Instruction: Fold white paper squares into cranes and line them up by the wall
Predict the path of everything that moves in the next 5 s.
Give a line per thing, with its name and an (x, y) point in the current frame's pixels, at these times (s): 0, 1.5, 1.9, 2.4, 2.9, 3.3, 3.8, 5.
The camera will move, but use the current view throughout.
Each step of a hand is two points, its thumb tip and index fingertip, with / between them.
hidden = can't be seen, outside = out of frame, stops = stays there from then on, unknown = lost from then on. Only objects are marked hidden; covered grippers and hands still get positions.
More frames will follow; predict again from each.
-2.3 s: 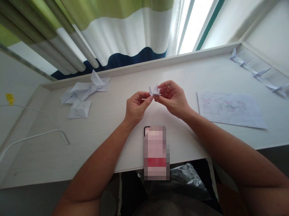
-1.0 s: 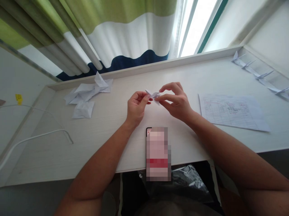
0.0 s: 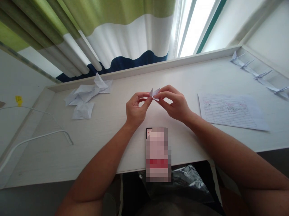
left hand: (154, 97)/(150, 96) (154, 96)/(148, 97) (155, 97)/(149, 96) (153, 96)/(150, 98) (158, 102)/(148, 96) (159, 101)/(155, 101) (159, 101)/(156, 103) (161, 103)/(155, 103)
right hand: (156, 100)/(153, 100) (153, 99)/(155, 90) (154, 98)/(158, 90) (158, 95)/(156, 86) (157, 95)/(161, 97) (157, 94)/(161, 96) (157, 96)/(161, 98) (157, 96)/(160, 99)

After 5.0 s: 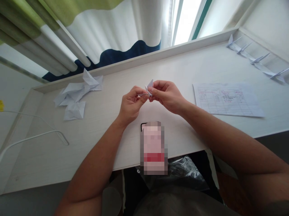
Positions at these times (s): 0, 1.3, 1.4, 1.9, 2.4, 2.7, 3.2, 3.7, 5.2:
left hand: (152, 96)/(147, 97) (148, 99)/(145, 98) (150, 99)/(145, 99) (149, 97)/(145, 96) (148, 95)/(144, 97) (148, 96)/(144, 98) (149, 95)/(146, 96) (149, 95)/(145, 94) (146, 93)/(142, 84)
right hand: (146, 88)/(151, 92) (148, 93)/(149, 92) (147, 95)/(147, 89) (147, 96)/(148, 85) (145, 98)/(150, 95) (147, 93)/(153, 94) (147, 92)/(155, 90) (146, 93)/(155, 90) (146, 96)/(149, 96)

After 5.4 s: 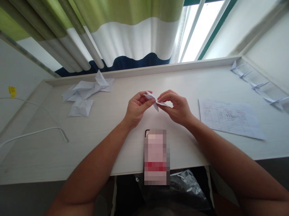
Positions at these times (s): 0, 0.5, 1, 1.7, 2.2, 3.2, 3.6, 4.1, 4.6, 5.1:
left hand: (156, 100)/(151, 94) (157, 101)/(150, 94) (158, 99)/(151, 95) (153, 95)/(151, 102) (155, 97)/(153, 104) (157, 104)/(155, 108) (159, 107)/(156, 107) (157, 102)/(152, 100) (162, 108)/(158, 109) (157, 101)/(151, 95)

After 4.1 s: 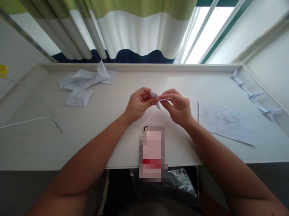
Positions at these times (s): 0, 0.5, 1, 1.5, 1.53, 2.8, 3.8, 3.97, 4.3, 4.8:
left hand: (161, 100)/(155, 96) (165, 106)/(160, 107) (161, 98)/(155, 91) (165, 102)/(159, 98) (165, 102)/(160, 97) (160, 96)/(155, 99) (162, 96)/(156, 102) stops
right hand: (161, 100)/(158, 101) (159, 103)/(162, 102) (161, 101)/(160, 101) (161, 101)/(160, 101) (161, 101)/(160, 101) (158, 104)/(156, 103) (156, 106)/(159, 109) (157, 105)/(159, 108) (157, 105)/(159, 108) (157, 103)/(160, 102)

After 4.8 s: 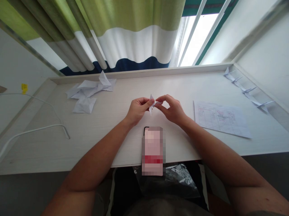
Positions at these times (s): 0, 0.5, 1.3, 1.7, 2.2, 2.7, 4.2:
left hand: (157, 99)/(153, 105) (159, 104)/(153, 98) (161, 104)/(154, 101) (161, 104)/(155, 104) (159, 103)/(155, 99) (159, 105)/(156, 104) (159, 103)/(155, 109)
right hand: (155, 105)/(157, 104) (156, 102)/(157, 97) (154, 102)/(154, 104) (157, 102)/(157, 105) (158, 99)/(159, 102) (157, 103)/(156, 104) (155, 103)/(155, 104)

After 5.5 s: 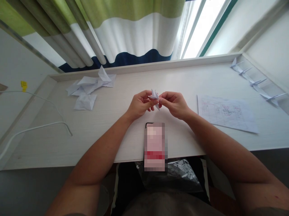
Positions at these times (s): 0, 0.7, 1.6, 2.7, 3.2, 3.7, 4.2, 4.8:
left hand: (162, 102)/(157, 100) (159, 94)/(156, 103) (160, 96)/(156, 103) (160, 99)/(154, 105) (161, 101)/(155, 106) (160, 101)/(155, 105) (158, 100)/(156, 102) (158, 99)/(155, 101)
right hand: (157, 99)/(158, 103) (156, 98)/(158, 99) (156, 97)/(158, 99) (159, 96)/(156, 93) (160, 98)/(158, 97) (159, 98)/(160, 97) (161, 98)/(161, 99) (160, 98)/(161, 100)

